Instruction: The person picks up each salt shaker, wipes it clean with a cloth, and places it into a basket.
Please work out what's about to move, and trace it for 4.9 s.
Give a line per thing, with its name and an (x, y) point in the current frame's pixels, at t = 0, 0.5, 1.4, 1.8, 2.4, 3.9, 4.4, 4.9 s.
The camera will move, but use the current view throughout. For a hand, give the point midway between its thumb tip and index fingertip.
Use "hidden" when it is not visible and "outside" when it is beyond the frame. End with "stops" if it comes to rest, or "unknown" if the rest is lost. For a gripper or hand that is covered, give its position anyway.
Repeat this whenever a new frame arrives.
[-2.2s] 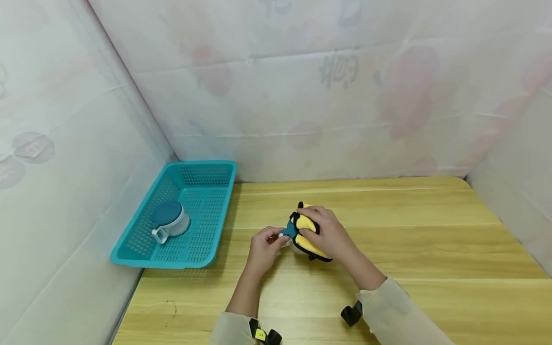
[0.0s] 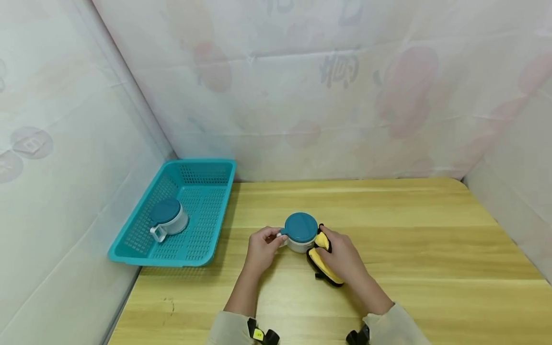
yellow cloth with black trim: (322, 257) (325, 241) (324, 251) (321, 260) (304, 268) (306, 264) (292, 268) (304, 267)
right hand: (327, 238) (329, 222) (330, 233) (326, 245) (307, 258) (310, 250) (294, 255) (308, 253)

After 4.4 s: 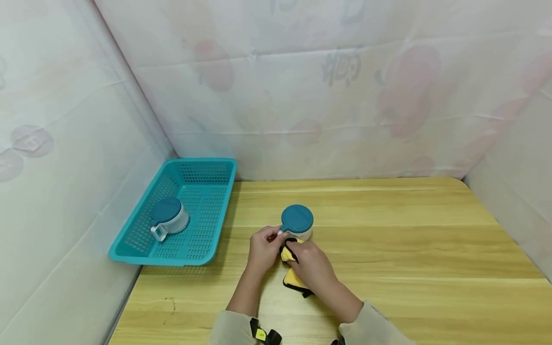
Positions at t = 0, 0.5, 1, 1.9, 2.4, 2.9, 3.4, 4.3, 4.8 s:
white salt shaker with teal lid: (298, 222) (297, 223) (299, 226) (297, 224) (300, 227) (299, 229) (300, 234) (296, 234) (296, 234)
yellow cloth with black trim: (293, 267) (305, 267) (322, 248) (312, 254) (321, 242) (318, 245) (326, 238) (321, 240) (318, 248)
right hand: (295, 254) (309, 253) (331, 228) (324, 236) (332, 225) (327, 231) (329, 223) (324, 224) (323, 234)

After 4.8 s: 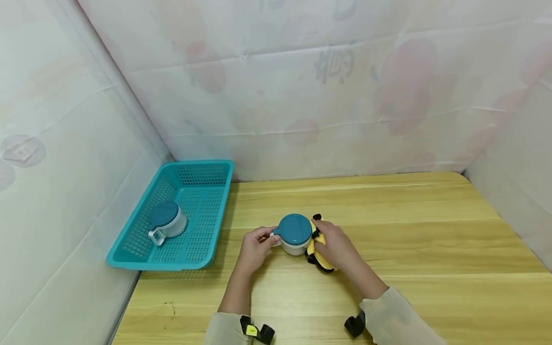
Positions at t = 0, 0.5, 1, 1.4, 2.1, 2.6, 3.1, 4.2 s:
white salt shaker with teal lid: (295, 234) (295, 235) (297, 239) (297, 240) (298, 242) (302, 245) (305, 252) (291, 230)
yellow cloth with black trim: (318, 247) (319, 263) (324, 246) (322, 230) (321, 238) (308, 222) (301, 228) (313, 247)
left hand: (287, 234) (286, 235) (288, 241) (289, 238) (290, 241) (293, 242) (296, 246) (285, 232)
right hand: (323, 233) (323, 250) (325, 230) (323, 216) (316, 228) (309, 216) (298, 228) (319, 230)

